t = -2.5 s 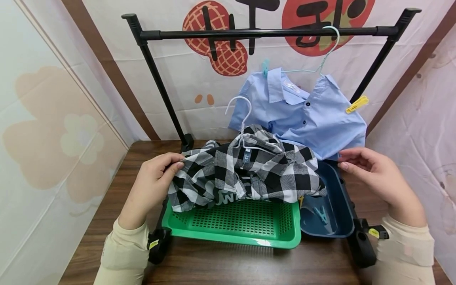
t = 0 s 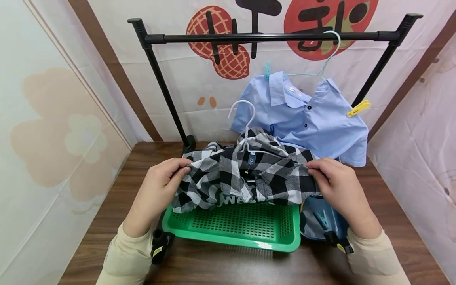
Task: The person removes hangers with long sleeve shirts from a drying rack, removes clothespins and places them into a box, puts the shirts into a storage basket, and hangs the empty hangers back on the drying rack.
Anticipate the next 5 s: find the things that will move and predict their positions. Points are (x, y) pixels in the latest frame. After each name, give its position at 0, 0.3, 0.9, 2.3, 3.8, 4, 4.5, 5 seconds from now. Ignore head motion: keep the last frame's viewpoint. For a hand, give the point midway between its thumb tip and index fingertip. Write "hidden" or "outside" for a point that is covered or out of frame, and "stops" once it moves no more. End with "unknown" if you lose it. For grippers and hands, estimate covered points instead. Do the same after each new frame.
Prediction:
left hand: (182, 168) (185, 168) (196, 160) (219, 155) (221, 161) (218, 161) (216, 157) (219, 156)
right hand: (298, 168) (298, 168) (300, 167) (294, 171) (289, 173) (293, 174) (292, 174) (288, 173)

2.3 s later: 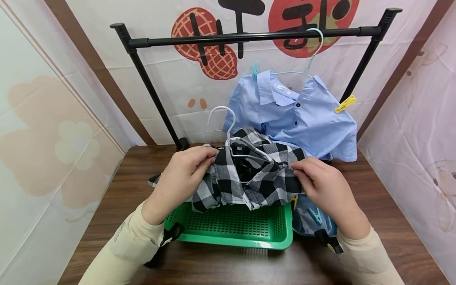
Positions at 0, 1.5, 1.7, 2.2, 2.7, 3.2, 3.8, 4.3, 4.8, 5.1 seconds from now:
white wire hanger: (230, 151) (232, 156) (230, 156) (230, 154) (232, 154) (224, 153) (216, 147) (210, 146) (202, 145) (200, 145)
left hand: (208, 157) (210, 163) (207, 163) (205, 159) (207, 158) (199, 156) (191, 154) (185, 154) (177, 152) (175, 151)

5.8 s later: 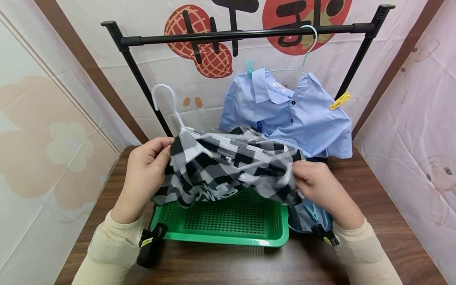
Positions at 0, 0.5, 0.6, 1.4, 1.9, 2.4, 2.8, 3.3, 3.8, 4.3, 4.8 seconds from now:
white wire hanger: (190, 135) (193, 136) (193, 136) (204, 140) (205, 140) (206, 141) (209, 142) (218, 148) (225, 150) (227, 153) (230, 151)
left hand: (169, 145) (171, 144) (172, 145) (181, 150) (182, 150) (183, 150) (186, 151) (192, 155) (199, 160) stops
right hand: (277, 177) (267, 179) (265, 179) (260, 187) (259, 187) (265, 188) (277, 184) (290, 168) (279, 168) (275, 171) (281, 167)

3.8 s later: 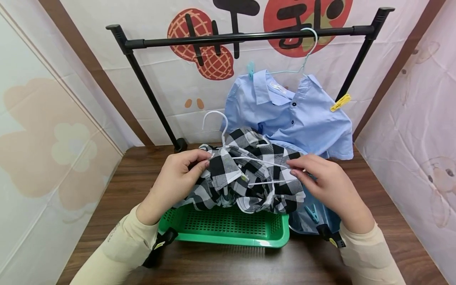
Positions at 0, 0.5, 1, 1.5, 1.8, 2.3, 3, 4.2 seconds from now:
white wire hanger: (227, 152) (230, 154) (233, 153) (242, 151) (245, 151) (254, 149) (275, 146) (307, 136)
left hand: (202, 162) (205, 163) (202, 165) (192, 167) (183, 168) (176, 171) (170, 174) (168, 172)
right hand: (281, 169) (277, 172) (283, 168) (292, 165) (296, 161) (305, 158) (328, 154) (359, 149)

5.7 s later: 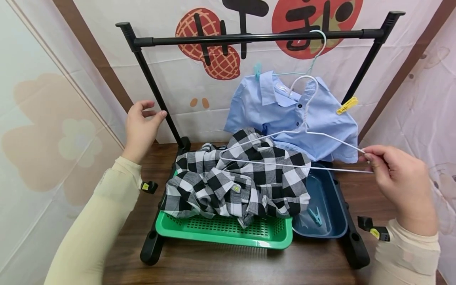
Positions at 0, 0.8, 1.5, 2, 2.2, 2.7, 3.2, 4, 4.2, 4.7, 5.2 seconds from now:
white wire hanger: (302, 139) (300, 140) (299, 137) (280, 122) (272, 108) (250, 73) (226, 66) (210, 71) (209, 79) (212, 85) (213, 86)
left hand: (151, 106) (144, 83) (152, 87) (153, 89) (154, 89) (155, 91) (154, 92) (155, 94) stops
right hand: (357, 152) (357, 152) (354, 151) (334, 134) (326, 119) (300, 83) (272, 71) (254, 76) (251, 81) (249, 91) (247, 97)

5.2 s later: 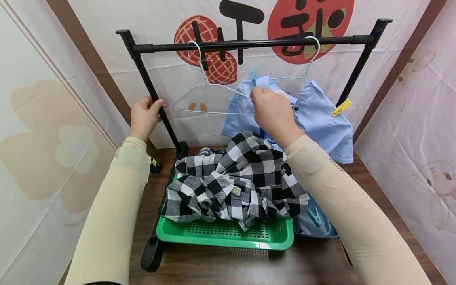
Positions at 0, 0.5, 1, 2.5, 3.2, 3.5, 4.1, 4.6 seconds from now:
left hand: (155, 101) (155, 102) (156, 103) (157, 106) (157, 107) stops
right hand: (245, 100) (243, 103) (242, 103) (262, 106) (280, 122) (287, 130) (291, 147) (289, 153)

